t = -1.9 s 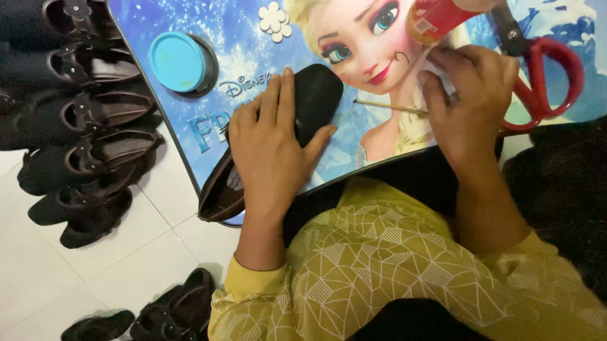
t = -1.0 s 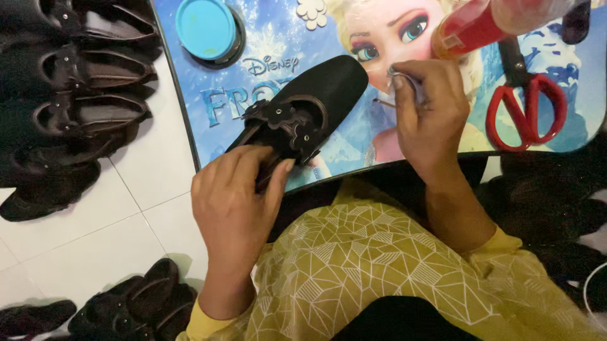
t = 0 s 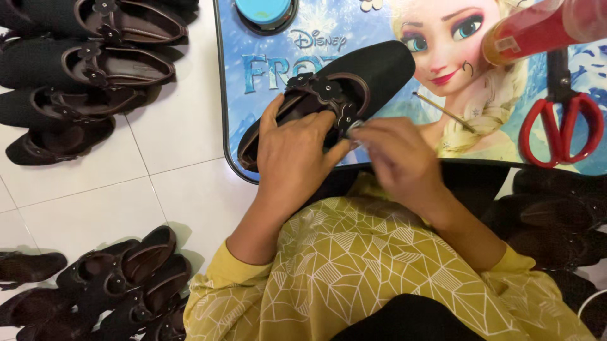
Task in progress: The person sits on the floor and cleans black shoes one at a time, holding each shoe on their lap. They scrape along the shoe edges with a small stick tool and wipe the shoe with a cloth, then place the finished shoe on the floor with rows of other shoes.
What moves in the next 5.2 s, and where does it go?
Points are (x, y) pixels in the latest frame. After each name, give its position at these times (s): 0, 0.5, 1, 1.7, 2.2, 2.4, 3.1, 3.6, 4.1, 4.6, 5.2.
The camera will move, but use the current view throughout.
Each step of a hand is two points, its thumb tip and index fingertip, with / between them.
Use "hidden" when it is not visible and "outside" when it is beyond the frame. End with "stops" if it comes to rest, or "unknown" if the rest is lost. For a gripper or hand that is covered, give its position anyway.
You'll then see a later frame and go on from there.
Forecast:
black shoe with flower strap: (327, 102) (384, 19) (338, 12) (395, 22) outside outside (391, 60) (384, 90) (388, 88) (379, 96) (385, 89)
small white cloth: (355, 129) (454, 50) (407, 52) outside outside outside outside outside outside outside (584, 47)
plastic bottle with red label and yellow cap: (541, 30) (541, 30) (541, 30) (541, 30) (541, 30) (541, 30) (541, 30) (541, 30) outside (558, 44) (538, 15)
left hand: (347, 143)/(333, 123) (338, 46)/(366, 74) (292, 27)/(325, 41) (366, 21)/(382, 49) outside/(408, 7) outside/(407, 0) (395, 52)/(389, 54) (385, 87)/(383, 96) (388, 86)/(384, 90) (390, 119)/(374, 107) (379, 96)/(380, 102)
right hand: (372, 144)/(362, 130) (467, 61)/(474, 42) (418, 69)/(412, 51) outside outside outside outside outside outside outside outside

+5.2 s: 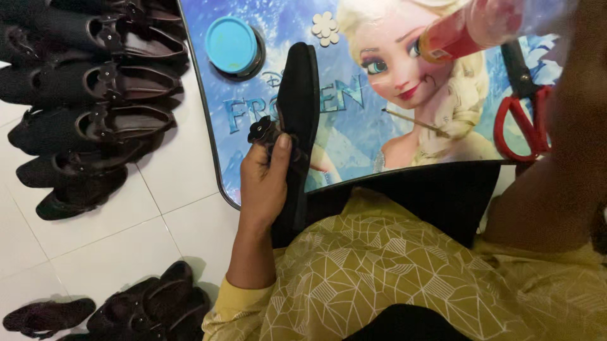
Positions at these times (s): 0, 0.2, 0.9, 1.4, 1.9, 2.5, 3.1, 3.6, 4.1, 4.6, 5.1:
black shoe with flower strap: (294, 133) (285, 130) (272, 121) (275, 120) (281, 127) (285, 128) (311, 123) (325, 115) (341, 130) (350, 128) (327, 130)
small white cloth: (483, 65) (433, 73) (290, 94) (325, 140) (299, 184) (356, 169) (340, 230) (385, 194) (420, 205) (396, 210) (411, 207)
left hand: (285, 141)/(295, 145) (277, 136)/(287, 143) (261, 126)/(273, 136) (265, 128)/(274, 137) (272, 133)/(279, 140) (301, 155)/(292, 151) (265, 179)/(270, 169) (282, 176)/(301, 164) (312, 149)/(332, 128) (312, 168)/(291, 146) (294, 159)/(267, 153)
right hand: (551, 61)/(560, 43) (465, 72)/(476, 52) (301, 101)/(289, 92) (311, 131)/(302, 127) (305, 184)/(289, 178) (350, 159)/(345, 153) (336, 232)/(322, 230) (365, 206)/(360, 195) (426, 208)/(422, 198) (381, 206)/(384, 195) (394, 193)/(400, 190)

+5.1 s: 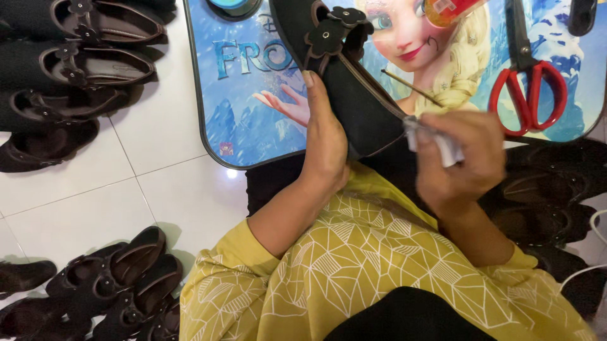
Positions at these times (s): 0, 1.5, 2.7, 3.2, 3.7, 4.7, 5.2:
black shoe with flower strap: (340, 57) (317, 59) (320, 88) (329, 114) (252, 129) (149, 164) (48, 205)
small white cloth: (433, 142) (412, 180) (415, 123) (435, 53) (387, 92) (264, 95) (264, 80)
left hand: (301, 83)/(266, 87) (280, 94)/(318, 61) (296, 153)/(313, 120) (272, 179)/(302, 153) (176, 194)/(231, 162) (137, 196)/(138, 196) (6, 231)/(22, 241)
right hand: (414, 128)/(422, 121) (393, 157)/(400, 151) (388, 120)/(395, 107) (407, 27)/(430, 19) (364, 76)/(378, 63) (265, 103)/(266, 98) (266, 87)/(265, 79)

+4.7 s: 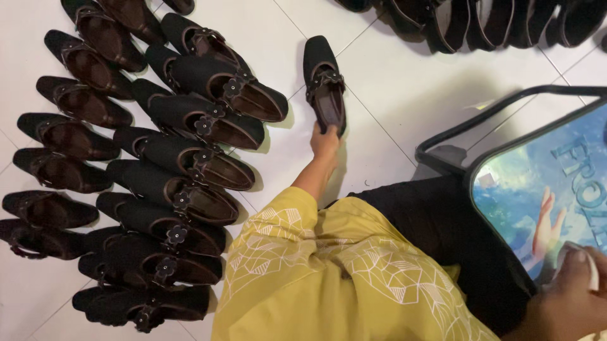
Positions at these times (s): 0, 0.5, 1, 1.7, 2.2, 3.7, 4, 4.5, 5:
black shoe with flower strap: (324, 85) (246, 2) (227, 15) (217, 48) stops
black shoe with flower strap: (444, 19) (444, 19) (444, 19) outside (441, 28) (556, 291) (565, 291) (556, 280) (557, 278)
small white cloth: (579, 263) (548, 230) (533, 221) (540, 250) (551, 271) outside (606, 340) (599, 333) (598, 333)
left hand: (336, 116)/(325, 109) (258, 6)/(240, 17) (242, 14)/(239, 24) (486, 2)/(446, 19) (434, 65)/(443, 66) (595, 320)/(587, 317) (594, 319)/(596, 320) (592, 307)/(594, 306) (592, 308)/(593, 304)
right hand: (575, 269)/(567, 259) (545, 235)/(545, 228) (528, 214)/(535, 217) (534, 241)/(539, 241) (543, 262)/(547, 259) outside (593, 327)/outside (597, 321)/outside (598, 319)/outside

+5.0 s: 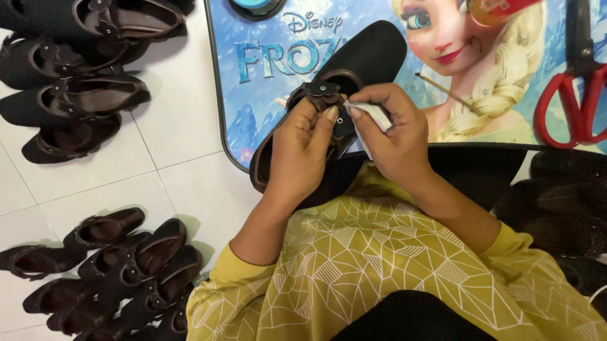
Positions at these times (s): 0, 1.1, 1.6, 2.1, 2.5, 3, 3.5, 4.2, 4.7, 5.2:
black shoe with flower strap: (332, 99) (337, 104) (341, 94) (348, 108) (347, 109) (346, 119) (329, 150) (333, 92) (333, 97) (343, 114)
small white cloth: (368, 116) (372, 152) (436, 145) (382, 114) (369, 146) (466, 79) (472, 152) (435, 112) (312, 192) (351, 176)
left hand: (335, 112)/(342, 101) (320, 90)/(345, 92) (336, 136)/(349, 96) (369, 152)/(362, 115) (370, 156)/(354, 118) (356, 169)/(365, 136) (286, 206)/(295, 157) (318, 123)/(338, 111) (249, 175)/(289, 196) (333, 172)/(382, 186)
right hand: (354, 107)/(359, 100) (367, 150)/(369, 139) (426, 134)/(433, 129) (375, 109)/(379, 99) (365, 135)/(367, 122) (473, 49)/(477, 43) (476, 137)/(464, 128) (445, 109)/(435, 80) (330, 198)/(309, 179) (360, 205)/(360, 172)

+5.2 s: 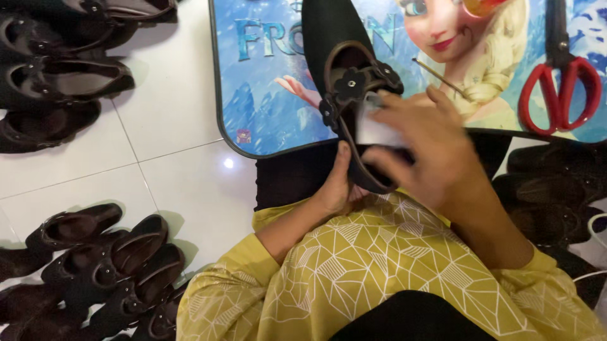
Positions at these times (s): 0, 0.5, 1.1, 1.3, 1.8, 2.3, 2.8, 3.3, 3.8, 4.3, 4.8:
black shoe with flower strap: (353, 85) (362, 80) (361, 84) (357, 83) (349, 91) (352, 93) (369, 97) (364, 93) (409, 134) (338, 87) (361, 107)
small white cloth: (377, 125) (373, 127) (368, 130) (362, 133) (348, 142) (337, 143) (387, 157) (448, 175) (437, 195) (414, 210) (384, 214)
left hand: (343, 142)/(391, 158) (352, 161)/(357, 150) (321, 141)/(338, 134) (327, 145)/(345, 133) (315, 148)/(321, 135) (305, 140)/(325, 133) (307, 137)/(325, 130) (311, 143)/(338, 138) (356, 191)/(353, 143) (327, 158)/(319, 131) (334, 149)/(355, 124)
right hand: (385, 156)/(388, 119) (356, 161)/(365, 112) (362, 198)/(353, 150) (344, 132)/(351, 94) (358, 171)/(354, 150) (343, 136)/(331, 122) (370, 189)/(371, 181) (459, 159)/(453, 156) (425, 206)/(426, 190) (418, 208)/(429, 208) (383, 212)/(391, 220)

